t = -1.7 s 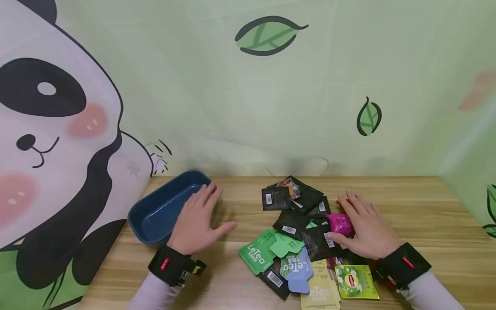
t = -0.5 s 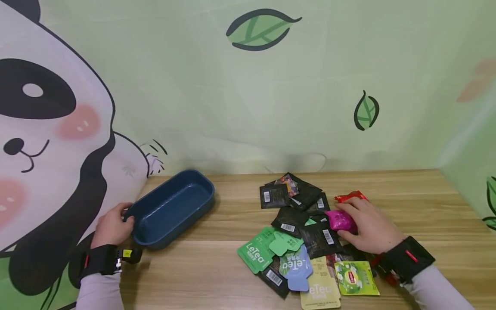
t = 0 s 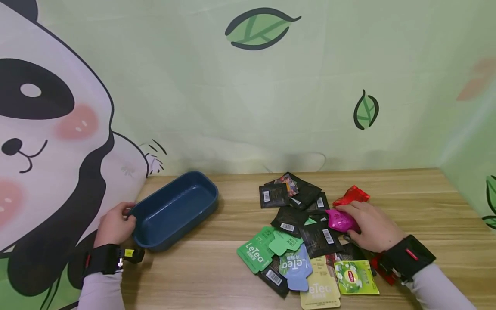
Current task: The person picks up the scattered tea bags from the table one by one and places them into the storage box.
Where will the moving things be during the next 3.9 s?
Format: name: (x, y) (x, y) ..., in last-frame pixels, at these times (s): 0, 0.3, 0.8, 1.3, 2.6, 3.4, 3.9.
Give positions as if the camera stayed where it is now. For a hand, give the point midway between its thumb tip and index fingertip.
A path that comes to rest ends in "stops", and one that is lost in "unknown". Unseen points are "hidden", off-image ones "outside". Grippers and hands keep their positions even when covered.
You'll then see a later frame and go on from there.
dark blue storage box: (174, 209) (187, 212) (208, 215) (235, 219) (281, 248) (279, 250) (277, 250)
pink foil tea packet: (342, 220) (342, 221) (343, 220) (342, 220) (298, 219) (272, 233) (272, 238)
left hand: (142, 205) (155, 208) (186, 204) (209, 216) (248, 211) (249, 208) (248, 207)
right hand: (331, 216) (331, 215) (332, 216) (331, 215) (289, 211) (268, 224) (267, 230)

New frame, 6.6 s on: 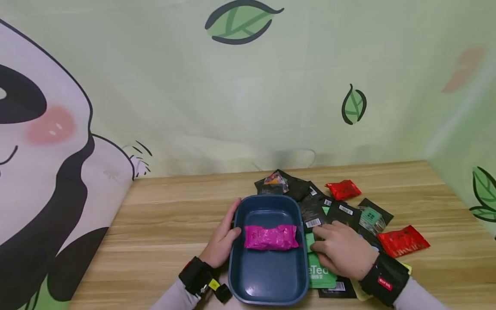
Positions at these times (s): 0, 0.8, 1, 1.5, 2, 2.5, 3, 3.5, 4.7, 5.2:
light green LeTea pouch: (312, 244) (361, 220) (366, 228) (348, 236) (341, 228) (337, 223) (287, 250) (259, 273) (271, 271) (271, 271)
right hand: (309, 244) (360, 193) (357, 194) (334, 208) (326, 227) (324, 218) (277, 244) (251, 268) (305, 241) (320, 246)

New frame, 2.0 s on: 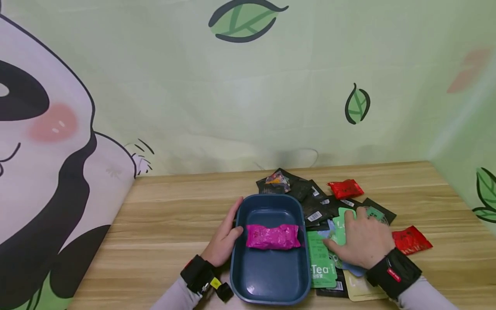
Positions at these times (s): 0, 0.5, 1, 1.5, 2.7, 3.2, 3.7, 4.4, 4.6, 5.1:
light green LeTea pouch: (343, 228) (339, 223) (289, 250) (261, 272) (272, 270) stops
light blue LeTea pouch: (338, 255) (338, 255) (338, 255) (338, 255) (338, 255) (337, 246) (338, 244) (346, 236) (349, 229) (303, 235)
right hand: (328, 226) (326, 218) (279, 243) (253, 267) (307, 240) (322, 246) (326, 245) (341, 232) (346, 227) (300, 233)

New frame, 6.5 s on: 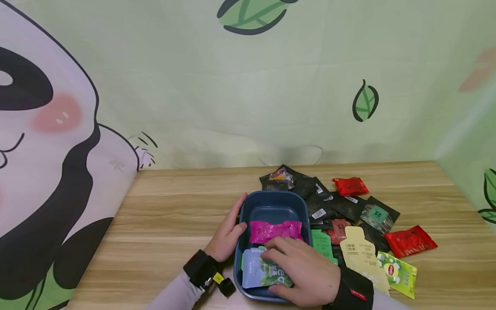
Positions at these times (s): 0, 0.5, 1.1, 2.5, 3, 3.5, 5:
light blue LeTea pouch: (267, 269) (249, 279) stops
pale yellow LeTea pouch: (363, 258) (363, 258) (363, 258) (318, 236) (271, 263) (262, 269) (276, 267)
right hand: (259, 263) (284, 245) (331, 250) (307, 234) (264, 259) (255, 266) (310, 249)

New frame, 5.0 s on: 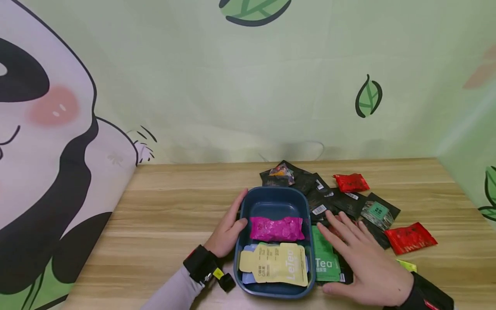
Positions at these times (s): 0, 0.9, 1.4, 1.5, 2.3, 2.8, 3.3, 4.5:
yellow-green Lipton tea bag: (407, 266) (399, 280) (399, 282) (398, 281) (390, 283) (374, 271) (320, 241) (275, 277)
right hand: (310, 246) (373, 269) (375, 274) (374, 274) (371, 277) (359, 262) (310, 236) (261, 250)

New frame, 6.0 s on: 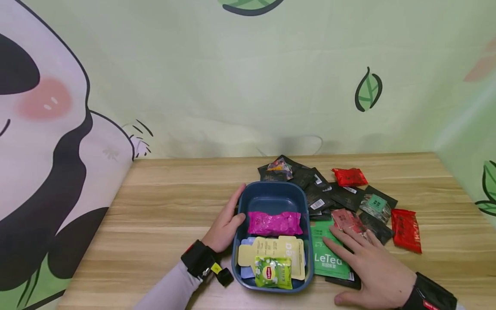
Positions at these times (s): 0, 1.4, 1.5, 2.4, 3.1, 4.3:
green LeTea pouch: (329, 251) (326, 259) (328, 261) (335, 258) (331, 247) (251, 252)
right hand: (318, 256) (309, 256) (312, 258) (328, 258) (327, 246) (254, 246)

